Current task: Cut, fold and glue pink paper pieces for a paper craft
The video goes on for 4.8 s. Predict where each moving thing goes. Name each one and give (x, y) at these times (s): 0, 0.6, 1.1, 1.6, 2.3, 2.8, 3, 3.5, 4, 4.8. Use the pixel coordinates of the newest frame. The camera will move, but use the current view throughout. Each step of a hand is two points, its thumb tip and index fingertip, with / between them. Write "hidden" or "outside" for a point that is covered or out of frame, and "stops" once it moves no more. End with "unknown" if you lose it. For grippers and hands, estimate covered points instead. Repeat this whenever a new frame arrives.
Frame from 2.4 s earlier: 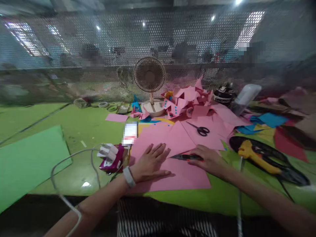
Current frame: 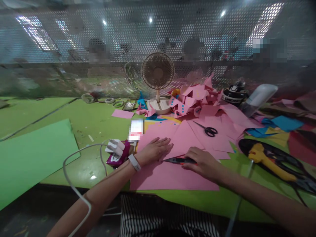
orange and black utility knife: (182, 161) (199, 150) (233, 141) stops
folded pink paper triangle: (176, 144) (177, 141) (176, 138) (176, 140) (175, 143) (170, 146) (169, 151) (175, 137) (183, 144) (179, 149)
left hand: (165, 154)/(174, 146) (167, 153)/(172, 140) (169, 161)/(171, 141) (169, 161)/(171, 139) (167, 163)/(171, 143) (166, 152)/(162, 128) (165, 148)/(158, 125) (168, 143)/(171, 126) (180, 156)/(192, 152) (176, 158)/(177, 157)
right hand: (184, 166)/(185, 161) (202, 155)/(201, 150) (204, 136)/(205, 132) (192, 134)/(194, 133) (183, 129)/(184, 127) (183, 131)/(184, 128) (178, 137)/(179, 131) (187, 138)/(180, 122) (198, 150)/(189, 148) (186, 160)/(186, 160)

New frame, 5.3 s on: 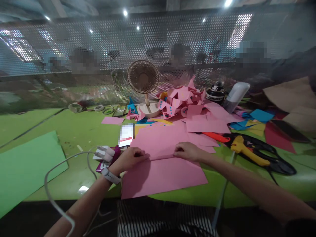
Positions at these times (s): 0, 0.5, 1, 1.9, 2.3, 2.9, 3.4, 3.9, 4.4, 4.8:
left hand: (149, 156)/(145, 160) (135, 152)/(134, 155) (172, 178)/(169, 152) (173, 176)/(171, 152) stops
right hand: (175, 155)/(176, 156) (175, 156)/(177, 157) (171, 156)/(175, 158) (198, 152)/(200, 153) (178, 181)/(172, 157) (179, 179)/(172, 157) (179, 177)/(172, 156) (179, 177)/(172, 156) (180, 177)/(173, 157) (191, 176)/(184, 155)

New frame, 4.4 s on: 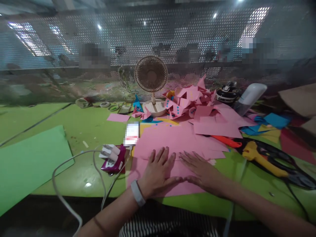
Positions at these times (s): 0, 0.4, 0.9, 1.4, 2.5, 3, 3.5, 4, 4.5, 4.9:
left hand: (180, 181)/(176, 155) (169, 182)/(168, 155) unknown
right hand: (187, 181)/(180, 159) (199, 180)/(191, 157) (197, 166)/(195, 150) (169, 162)/(177, 164) (179, 161)/(187, 165) (177, 163)/(187, 165) (177, 164)/(188, 167) (183, 162)/(185, 158) (189, 159)/(185, 159) (183, 153)/(185, 156)

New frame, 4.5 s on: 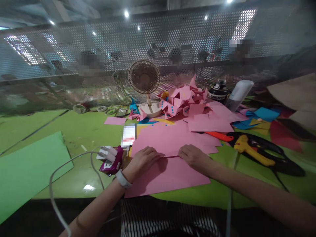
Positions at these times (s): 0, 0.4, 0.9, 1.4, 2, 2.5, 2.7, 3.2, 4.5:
left hand: (159, 158)/(164, 156) (159, 151)/(160, 152) (173, 166)/(171, 147) (174, 167)/(171, 148) (174, 171)/(173, 149) (175, 175)/(173, 149) (175, 176)/(172, 149) (177, 180)/(172, 151) (177, 177)/(172, 150)
right hand: (183, 156)/(181, 156) (178, 151)/(180, 153) (179, 149)/(178, 151) (177, 161)/(174, 152) (177, 170)/(173, 151) (180, 173)/(173, 152) (182, 175)/(176, 152) (194, 170)/(190, 152) (198, 154)/(208, 154)

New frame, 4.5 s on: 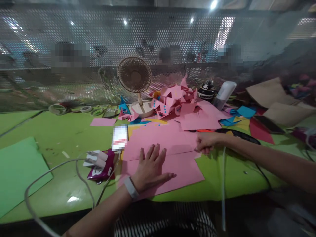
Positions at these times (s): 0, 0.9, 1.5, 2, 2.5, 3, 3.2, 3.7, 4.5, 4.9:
folded pink paper triangle: (163, 147) (164, 148) (165, 149) (163, 150) (164, 150) (167, 145) (168, 147) (168, 139) (169, 148) (169, 149)
left hand: (173, 177)/(167, 150) (152, 178)/(147, 155) (165, 156)/(156, 162) (148, 159)/(136, 165) (139, 158)/(130, 163) (160, 146)/(161, 143) (166, 147)/(160, 156) (156, 134)/(154, 141) (165, 145)/(166, 147) (165, 148)/(164, 141)
right hand: (192, 152)/(200, 151) (166, 158)/(174, 158) (166, 157)/(174, 157) (167, 157)/(174, 157) (167, 158)/(175, 157) (176, 156)/(177, 152) (175, 151)/(177, 150) (180, 135)/(177, 134) (176, 159)/(167, 160) (176, 159)/(166, 159)

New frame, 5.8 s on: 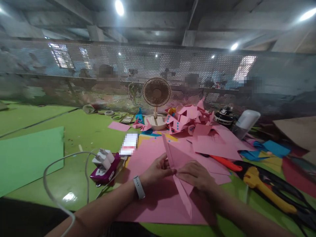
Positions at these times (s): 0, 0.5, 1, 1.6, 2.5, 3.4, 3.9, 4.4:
folded pink paper triangle: (179, 167) (180, 165) (178, 163) (174, 151) (176, 155) (177, 156) (173, 152) (175, 156)
left hand: (178, 173)/(179, 158) (181, 178)/(188, 169) (183, 175)/(187, 172) (174, 160)/(176, 158) (176, 162)/(176, 165) (177, 163)/(175, 169) (175, 159)/(173, 167) (177, 163)/(178, 168)
right hand: (185, 181)/(176, 177) (184, 169)/(186, 168) (182, 170)/(184, 168) (190, 156)/(190, 149) (188, 158)/(188, 163) (188, 157)/(187, 163) (199, 147)/(196, 153) (186, 158)/(186, 166)

